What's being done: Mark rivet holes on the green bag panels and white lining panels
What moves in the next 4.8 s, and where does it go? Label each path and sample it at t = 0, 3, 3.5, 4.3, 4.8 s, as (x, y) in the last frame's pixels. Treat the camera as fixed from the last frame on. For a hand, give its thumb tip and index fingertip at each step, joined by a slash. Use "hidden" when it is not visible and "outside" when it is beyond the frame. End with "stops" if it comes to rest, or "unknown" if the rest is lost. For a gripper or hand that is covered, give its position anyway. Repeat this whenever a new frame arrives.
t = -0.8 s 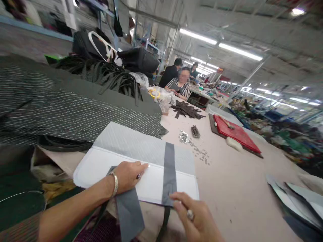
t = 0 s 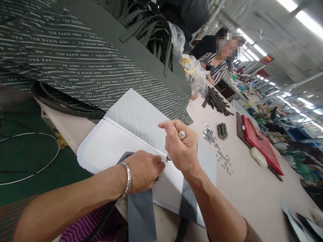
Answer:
green bag panel with white lining: (147, 148) hidden outside stops
white-handled hand tool: (175, 146) hidden outside (225, 224) (203, 207)
small stack of metal snaps: (158, 177) hidden (234, 238) (188, 197) (178, 188)

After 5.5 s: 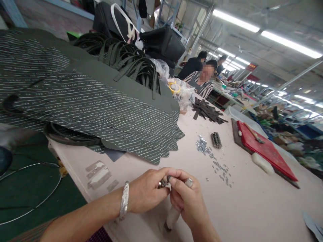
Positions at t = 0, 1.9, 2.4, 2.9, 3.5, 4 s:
green bag panel with white lining: (114, 108) (124, 97) (138, 54) outside outside outside
white-handled hand tool: (178, 205) hidden hidden hidden outside outside
small stack of metal snaps: (162, 184) hidden (144, 32) (185, 173) (180, 184) (183, 197)
left hand: (166, 190)/(178, 184) (136, 82)/(135, 77) (157, 57)/(147, 56) (190, 190)/(182, 181) (180, 206)/(175, 194) (184, 229)/(179, 217)

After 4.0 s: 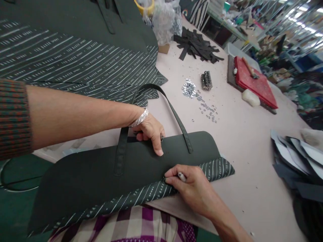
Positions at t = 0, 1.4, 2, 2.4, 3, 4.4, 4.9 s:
green bag panel with white lining: (139, 179) (142, 180) (139, 182) (138, 181) (139, 182) (128, 112) (126, 130)
white-handled hand tool: (183, 179) (177, 179) (177, 179) (179, 176) (173, 180) (233, 162) (220, 203)
small stack of metal snaps: (161, 137) (155, 139) (154, 139) (153, 139) (151, 142) (136, 153) (146, 186)
left hand: (161, 160)/(158, 154) (159, 168)/(147, 159) unknown
right hand: (169, 179)/(165, 182) (166, 177)/(170, 178) (166, 179)/(172, 182) (164, 179)/(171, 180) (162, 179)/(168, 181) (225, 154)/(218, 158) (195, 196)/(183, 189)

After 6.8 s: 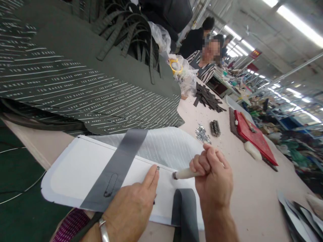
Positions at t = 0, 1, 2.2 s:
green bag panel with white lining: (136, 168) (139, 169) (134, 176)
white-handled hand tool: (194, 172) (178, 169) (140, 158)
left hand: (143, 193)/(157, 172) (142, 193)/(157, 174) (141, 193)/(150, 189)
right hand: (208, 148)/(203, 148) (204, 154)/(196, 155) (126, 139)/(122, 147)

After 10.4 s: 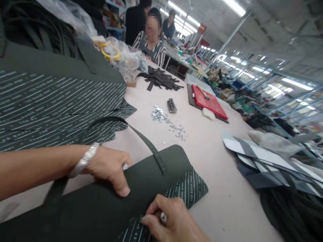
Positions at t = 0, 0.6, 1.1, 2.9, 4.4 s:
green bag panel with white lining: (106, 208) (100, 182) (97, 166) (97, 184) (102, 179)
white-handled hand tool: (164, 218) (186, 151) hidden (151, 163) (136, 175)
small stack of metal snaps: (125, 166) hidden hidden outside (107, 211)
right hand: (150, 216)/(149, 220) (168, 146)/(165, 146) (192, 142)/(187, 143) (146, 139)/(144, 138) (160, 152)/(151, 151)

